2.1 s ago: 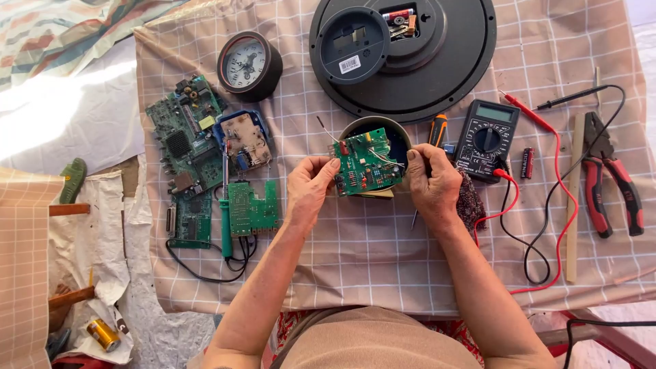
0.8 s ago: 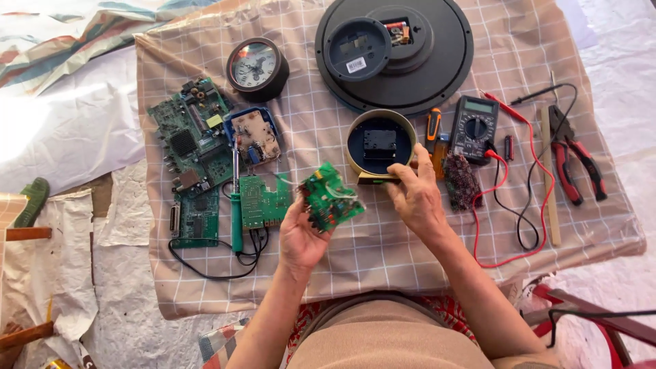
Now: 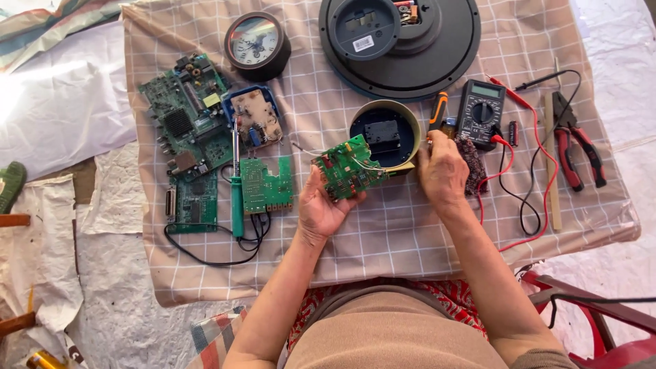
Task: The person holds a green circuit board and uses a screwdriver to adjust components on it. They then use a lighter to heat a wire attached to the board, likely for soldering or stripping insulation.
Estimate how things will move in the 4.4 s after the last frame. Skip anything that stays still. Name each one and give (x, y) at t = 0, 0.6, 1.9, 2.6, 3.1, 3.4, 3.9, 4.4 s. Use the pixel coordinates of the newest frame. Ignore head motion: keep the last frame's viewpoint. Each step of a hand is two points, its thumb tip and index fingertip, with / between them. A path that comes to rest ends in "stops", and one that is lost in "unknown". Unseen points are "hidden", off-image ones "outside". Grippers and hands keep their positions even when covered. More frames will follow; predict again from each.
orange and black screwdriver: (436, 121) (496, 127) (443, 229) (427, 236) stops
right hand: (421, 150)/(430, 133) (462, 168)/(490, 129) (424, 236)/(441, 220) (417, 237)/(423, 230) (406, 233)/(418, 225) stops

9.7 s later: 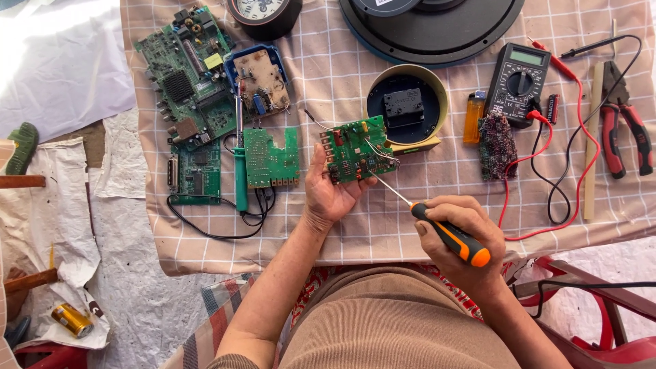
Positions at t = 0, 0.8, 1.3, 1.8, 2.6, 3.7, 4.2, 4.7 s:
green circuit board with white wires: (358, 150) (357, 149) (357, 149) (352, 143) (342, 99) (347, 99) stops
orange and black screwdriver: (436, 223) (442, 225) (443, 225) (477, 226) (432, 199) (422, 186) (429, 189) (429, 188)
left hand: (317, 144)/(351, 137) (317, 143)/(351, 136) (317, 144)/(351, 137) (313, 139)/(355, 127) (301, 99)/(340, 88) (312, 103)/(338, 89) stops
right hand: (420, 222)/(431, 216) (427, 222)/(438, 216) (426, 223)/(440, 217) (467, 233)/(494, 223) (425, 217)/(435, 203) (414, 203)/(423, 187) (423, 204)/(431, 188) (421, 203)/(431, 187)

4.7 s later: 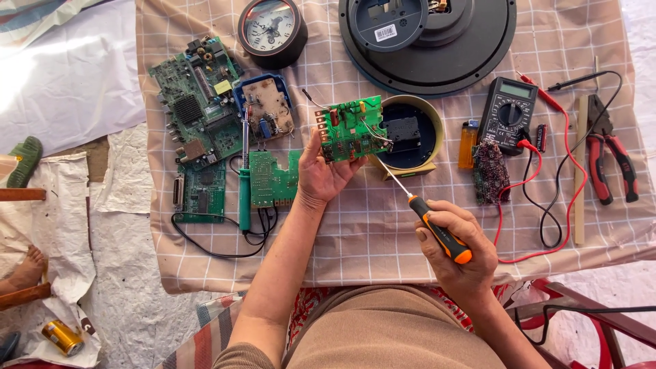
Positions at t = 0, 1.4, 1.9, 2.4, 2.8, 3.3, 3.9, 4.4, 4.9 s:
orange and black screwdriver: (429, 219) (430, 218) (428, 216) (425, 216) (427, 218) (419, 216) (420, 214) (419, 216) (415, 218)

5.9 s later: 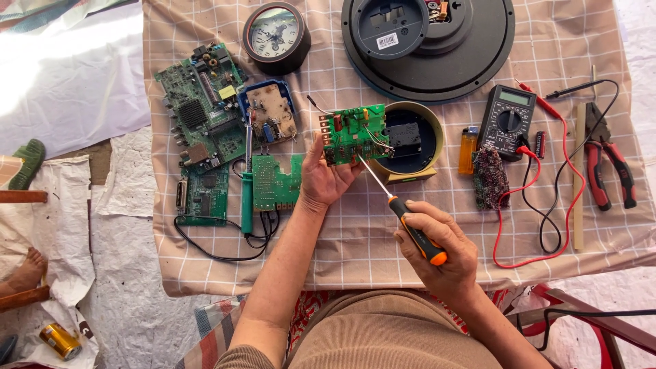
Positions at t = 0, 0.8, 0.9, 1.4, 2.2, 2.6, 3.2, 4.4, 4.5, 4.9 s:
green circuit board with white wires: (355, 134) (354, 134) (355, 134) (355, 135) (355, 134) (355, 135) (355, 135) (355, 134) (353, 135) (337, 134)
orange and black screwdriver: (408, 219) (394, 214) (394, 218) (394, 222) (386, 223) (396, 222) (408, 198) (457, 211) (468, 220) (451, 201)
left hand: (321, 136)/(349, 123) (317, 134)/(344, 124) (317, 134)/(344, 124) (317, 134)/(344, 125) (318, 134)/(344, 126) (317, 133)/(344, 126) (318, 134)/(344, 125) (320, 132)/(351, 122) (319, 133)/(350, 123) (301, 132)/(334, 126)
right hand: (399, 236)/(408, 220) (384, 230)/(391, 215) (384, 232)/(390, 217) (384, 236)/(391, 223) (375, 237)/(380, 223) (386, 236)/(395, 222) (396, 213)/(409, 198) (448, 225)/(469, 213) (468, 229)/(488, 217) (472, 196)/(468, 202)

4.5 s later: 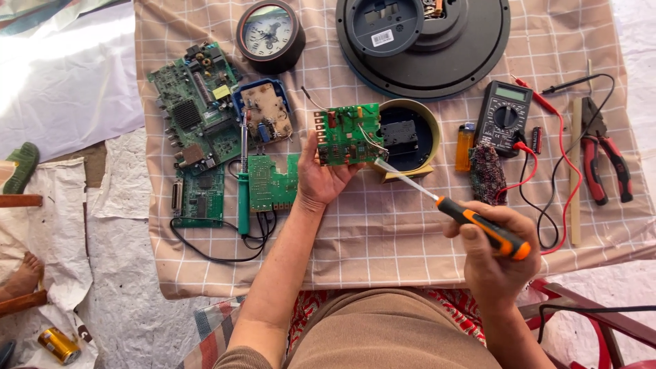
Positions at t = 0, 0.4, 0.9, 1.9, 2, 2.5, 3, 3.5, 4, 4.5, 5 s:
green circuit board with white wires: (348, 134) (333, 133) (342, 138) (348, 144) (350, 145) (403, 157) (423, 124) (434, 122) (446, 139) (412, 141) (420, 141)
orange and black screwdriver: (465, 217) (450, 198) (421, 182) stops
orange lighter: (464, 148) (464, 148) (464, 148) (491, 151) (509, 167) (498, 82) (462, 56) (486, 51) (492, 60) (488, 33) (474, 51)
left hand: (314, 133)/(346, 122) (296, 132)/(330, 125) (295, 132)/(340, 123) (316, 140)/(339, 137) (319, 140)/(339, 137) (383, 152)/(393, 135) (421, 120)/(419, 85) (422, 107)/(431, 104) (452, 102)/(453, 104) (415, 95)/(421, 97) (425, 98)/(428, 101)
right hand: (466, 227)/(485, 214) (469, 193)/(465, 199) (456, 170)/(456, 164) (473, 169)/(478, 160) (482, 169)/(486, 162) (457, 102)/(463, 82) (418, 79)/(418, 77) (435, 78)/(439, 69) (439, 77)/(444, 69) (477, 48)/(464, 47) (480, 34)/(448, 82)

